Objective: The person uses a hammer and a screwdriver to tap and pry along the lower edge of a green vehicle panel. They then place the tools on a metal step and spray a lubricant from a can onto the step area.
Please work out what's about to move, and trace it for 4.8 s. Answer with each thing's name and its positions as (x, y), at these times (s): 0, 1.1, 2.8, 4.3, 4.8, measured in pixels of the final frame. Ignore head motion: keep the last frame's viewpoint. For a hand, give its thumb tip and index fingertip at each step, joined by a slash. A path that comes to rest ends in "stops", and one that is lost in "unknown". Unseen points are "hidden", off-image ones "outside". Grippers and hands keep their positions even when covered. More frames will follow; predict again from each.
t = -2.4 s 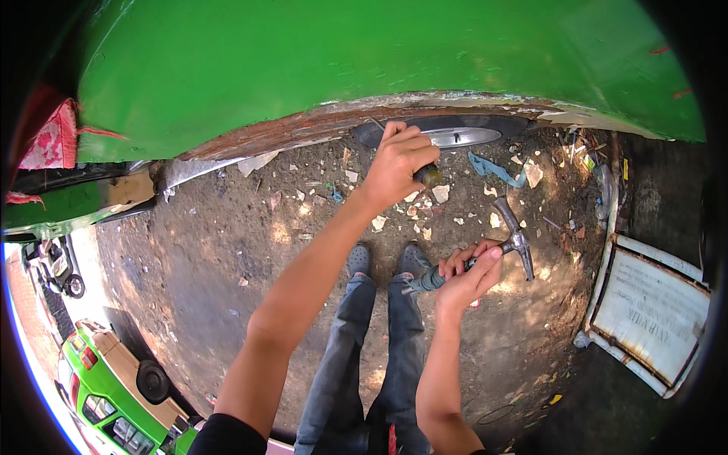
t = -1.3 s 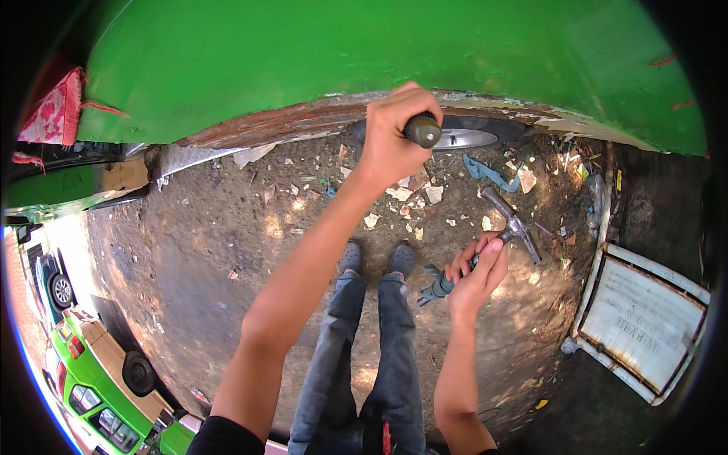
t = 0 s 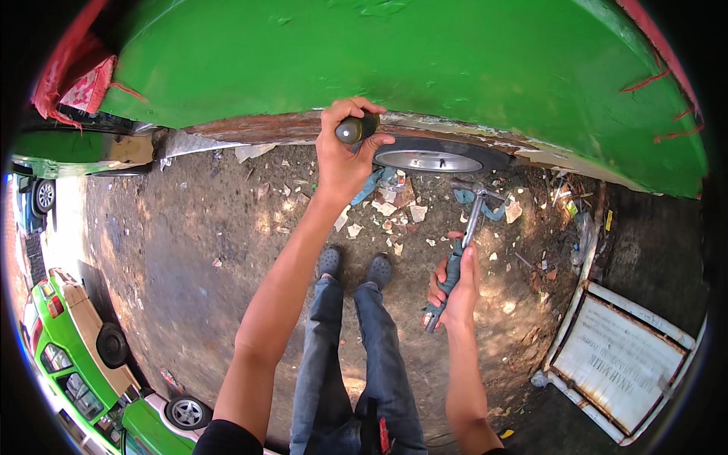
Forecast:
black-handled screwdriver: (356, 127) (350, 107) (432, 146) (379, 164) (359, 150)
metal hammer with wrapped grip: (465, 241) (478, 239) (467, 236) (418, 254) (395, 236)
left hand: (384, 135)/(355, 108) (380, 120)/(366, 94) (413, 162)/(432, 129) (377, 182)/(393, 144) (366, 168)/(371, 136)
right hand: (471, 246)/(451, 236) (486, 243)/(461, 241) (454, 250)/(434, 246) (408, 267)/(398, 281) (394, 257)/(403, 259)

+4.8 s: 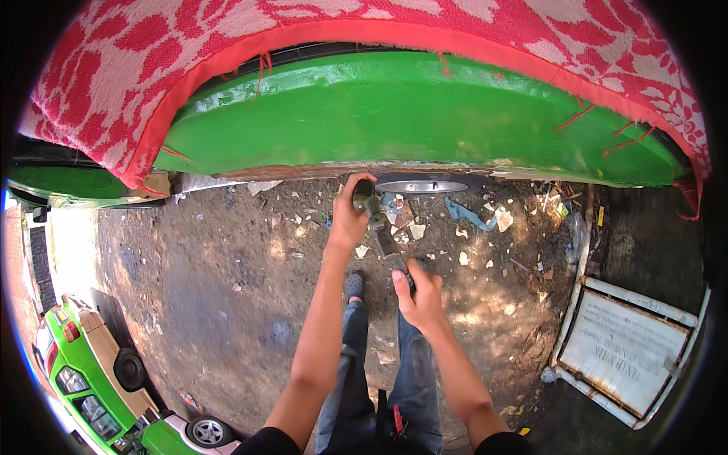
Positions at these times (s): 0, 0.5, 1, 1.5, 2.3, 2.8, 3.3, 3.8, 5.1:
metal hammer with wrapped grip: (394, 257) (382, 247) (377, 246) (379, 267) (392, 264) (366, 261) (373, 260) (367, 255) (368, 256)
left hand: (369, 205)/(371, 180) (368, 196)/(374, 178) (366, 197)/(373, 177) (364, 198)/(371, 179) (369, 209)/(370, 188) (356, 198)/(367, 175) (358, 202)/(362, 181) (352, 200)/(364, 177) (351, 195)/(367, 175)
right hand: (393, 272)/(400, 274) (389, 267)/(398, 268) (381, 270)/(393, 267) (384, 278)/(395, 274) (393, 281)/(402, 283) (374, 277)/(385, 275) (377, 279)/(391, 278) (370, 275)/(383, 276) (373, 270)/(384, 269)

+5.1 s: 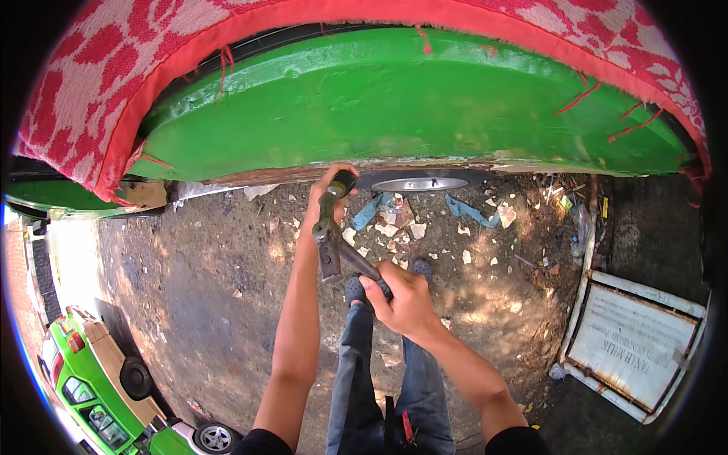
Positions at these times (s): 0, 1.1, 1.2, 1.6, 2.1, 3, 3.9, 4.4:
left hand: (340, 195)/(354, 173) (347, 204)/(353, 181) (347, 204)/(354, 181) (342, 200)/(351, 181) (345, 203)/(355, 184) (354, 204)/(353, 183) stops
right hand: (363, 276)/(375, 274) (364, 283)/(374, 288) (364, 283)/(376, 288) (364, 282)/(376, 284) (364, 276)/(380, 277) (356, 287)/(368, 289) (357, 280)/(372, 281) (369, 280)/(380, 279)

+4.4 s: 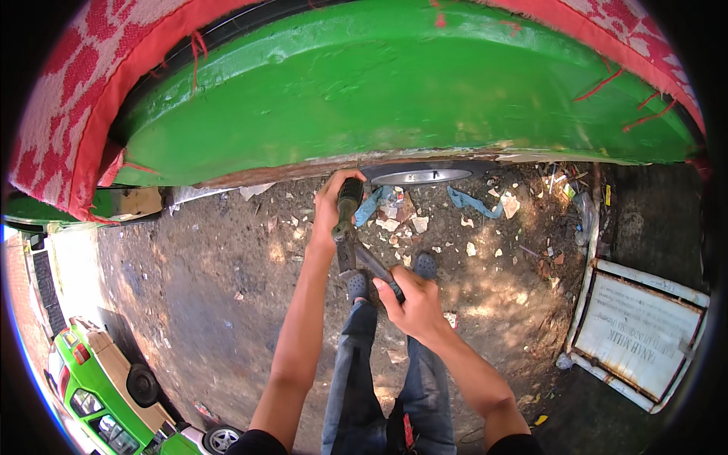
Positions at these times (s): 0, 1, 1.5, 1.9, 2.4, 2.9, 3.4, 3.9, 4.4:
black-handled screwdriver: (350, 190) (350, 188) (348, 185) (351, 183) (349, 181) (348, 183) (352, 200) (358, 203) (363, 206)
metal hammer with wrapped grip: (372, 263) (373, 272) (374, 260) (367, 265) (367, 252) (372, 266) (377, 263) (385, 271) (406, 268)
left hand: (355, 200)/(360, 176) (352, 191)/(359, 174) (345, 192)/(355, 168) (355, 192)/(360, 171) (354, 189)/(358, 170) (353, 190)/(358, 171) (358, 201)/(360, 185) (364, 215)/(364, 191) (368, 212)/(371, 188)
right hand: (375, 284)/(387, 282) (376, 294)/(387, 288) (373, 285)/(386, 284) (372, 289)/(387, 287) (371, 281)/(385, 279) (374, 287)/(387, 283) (377, 282)/(390, 284) (378, 287)/(389, 289) (395, 282)/(403, 288)

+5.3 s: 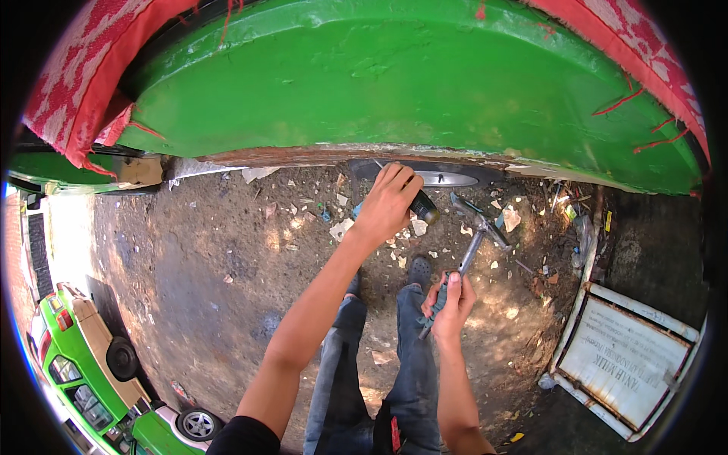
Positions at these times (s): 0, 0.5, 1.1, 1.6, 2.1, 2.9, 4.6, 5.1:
black-handled screwdriver: (417, 201) (421, 194) stops
metal hammer with wrapped grip: (465, 262) (470, 260) (463, 265) (457, 272) (458, 272) (446, 267) (459, 259) (460, 256)
left hand: (404, 205)/(421, 183) (410, 195)/(423, 180) (409, 187)/(424, 176) (407, 183)/(423, 174) (410, 185)/(424, 176) (410, 183)/(422, 175) (409, 186)/(424, 176) (408, 189)/(422, 176)
right hand: (455, 273)/(441, 280) (461, 270)/(446, 279) (468, 275)/(448, 276) (460, 282)/(440, 282) (459, 283)/(439, 283) (448, 275)/(431, 269) (463, 265)/(442, 267) (462, 261)/(441, 264)

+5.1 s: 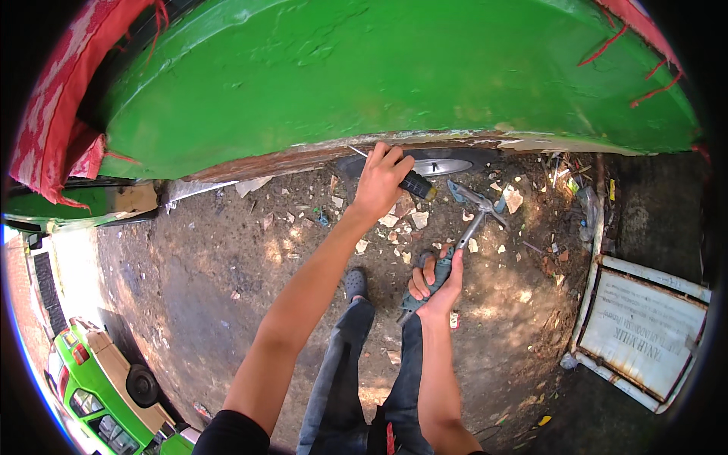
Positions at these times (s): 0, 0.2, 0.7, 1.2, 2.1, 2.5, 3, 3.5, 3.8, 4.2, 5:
black-handled screwdriver: (409, 181) (408, 180) (408, 172) (413, 181) (409, 179) (411, 175) (409, 181) (409, 186) (412, 182) (410, 187) (392, 216)
metal hammer with wrapped grip: (460, 245) (446, 245) (441, 245) (454, 250) (440, 248) (456, 253) (454, 253) (446, 250) (452, 252) (451, 253) (458, 262)
left hand: (396, 180)/(409, 165) (396, 179)/(408, 166) (392, 171)/(403, 159) (397, 180)/(411, 166) (398, 177)/(409, 166) (399, 173)/(409, 161) (396, 178)/(405, 168) (396, 183)/(408, 169) (401, 178)/(410, 167) (403, 185)/(410, 175) (383, 207)/(393, 199)
right hand: (462, 250)/(441, 255) (452, 253)/(431, 258) (451, 252)/(430, 258) (457, 256)/(436, 260) (447, 256)/(425, 262) (452, 258)/(430, 261) (451, 259)/(429, 264) (450, 254)/(428, 260) (455, 257)/(433, 262) (452, 258)/(432, 263) (460, 268)/(438, 273)

